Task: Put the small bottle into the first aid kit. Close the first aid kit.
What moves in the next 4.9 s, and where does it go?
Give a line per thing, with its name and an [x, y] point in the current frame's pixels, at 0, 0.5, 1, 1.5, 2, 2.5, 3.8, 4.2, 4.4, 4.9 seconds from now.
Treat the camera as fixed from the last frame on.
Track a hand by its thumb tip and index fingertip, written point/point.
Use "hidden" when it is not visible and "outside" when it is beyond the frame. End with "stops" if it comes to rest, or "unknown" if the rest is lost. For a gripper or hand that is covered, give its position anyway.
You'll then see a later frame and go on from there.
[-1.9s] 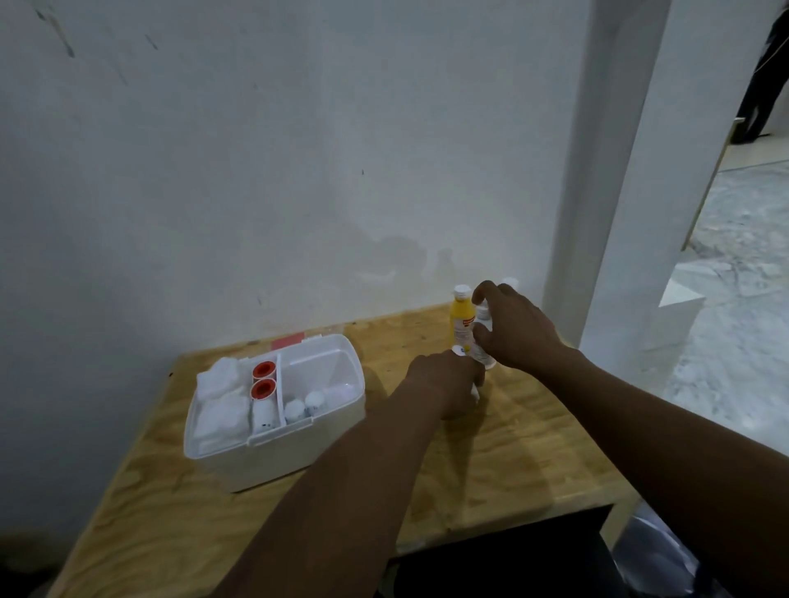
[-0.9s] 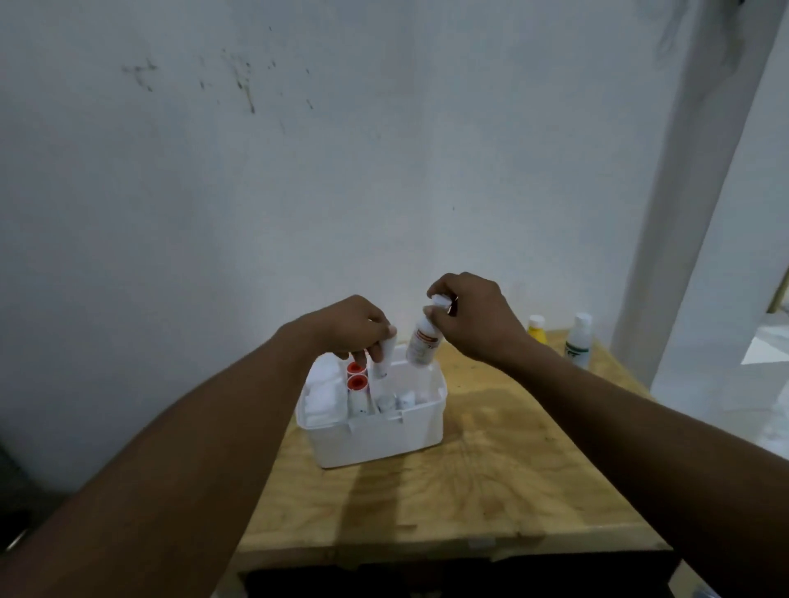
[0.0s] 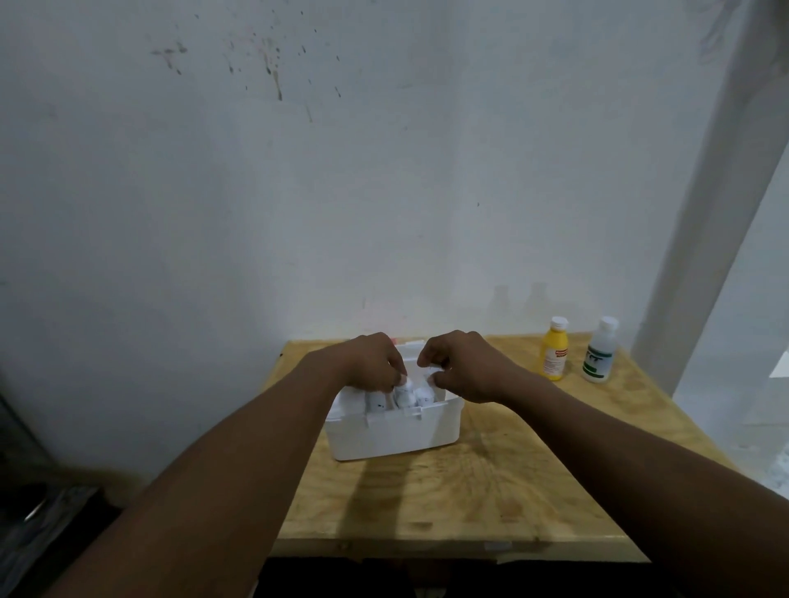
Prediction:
yellow bottle with white cap: [555, 349] [555, 349] [555, 349] [555, 349] [565, 344] [466, 294] [406, 368] stops
white bottle with green label: [600, 350] [600, 350] [600, 350] [600, 350] [608, 344] [533, 309] [438, 365] stops
first aid kit with clear hinged lid: [393, 413] [393, 413] [393, 413] [393, 413] [393, 413] [393, 413] [393, 413] [393, 413] [393, 413] [390, 396]
left hand: [402, 378]/[404, 378] [398, 375]/[403, 377] [415, 336]/[414, 341] [535, 338]/[540, 307] [564, 333]/[564, 319] [462, 272]/[460, 265] [416, 354]/[410, 351] [383, 309]/[368, 319] [352, 313]/[326, 336] [339, 319]/[324, 348]
right hand: [432, 376]/[420, 360] [425, 373]/[417, 357] [453, 336]/[448, 330] [592, 325]/[597, 301] [596, 331]/[591, 320] [532, 285]/[526, 277] [430, 353]/[428, 340] [431, 303]/[439, 310] [436, 306]/[451, 325] [428, 319]/[436, 333]

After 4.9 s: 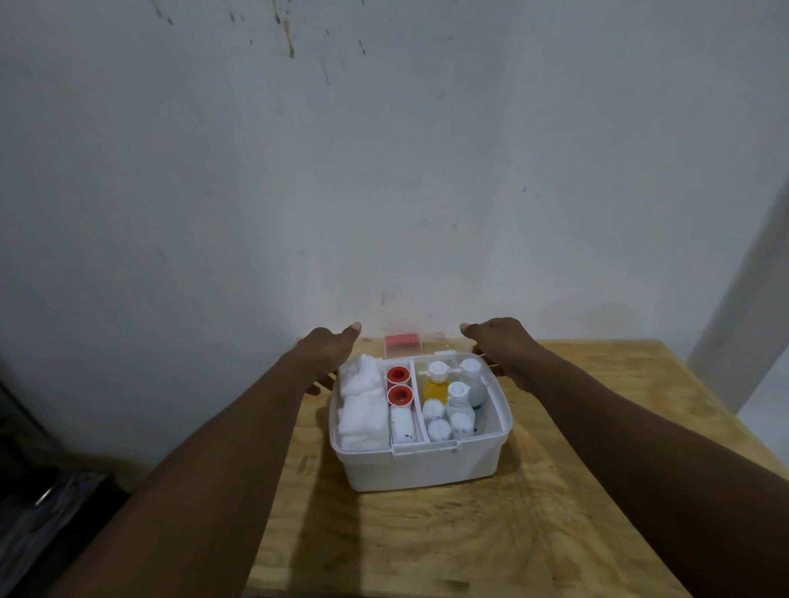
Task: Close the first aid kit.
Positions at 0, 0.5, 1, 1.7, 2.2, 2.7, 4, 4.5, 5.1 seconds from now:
first aid kit with clear hinged lid: [420, 425] [420, 428] [421, 448] [421, 442] [421, 441] [421, 438] [457, 411] [526, 340] [523, 350]
left hand: [357, 322]/[339, 354] [330, 282]/[337, 329] [291, 290]/[325, 345] [371, 353]/[351, 332] [383, 380]/[379, 358] [428, 455]/[388, 353] [387, 352]/[387, 353] [466, 292]/[455, 295] [470, 307]/[445, 281]
right hand: [462, 326]/[469, 341] [477, 295]/[476, 310] [515, 291]/[493, 321] [439, 356]/[450, 329] [430, 375]/[435, 347] [434, 371]/[437, 343] [511, 347]/[524, 333] [575, 286]/[584, 278] [571, 301]/[586, 276]

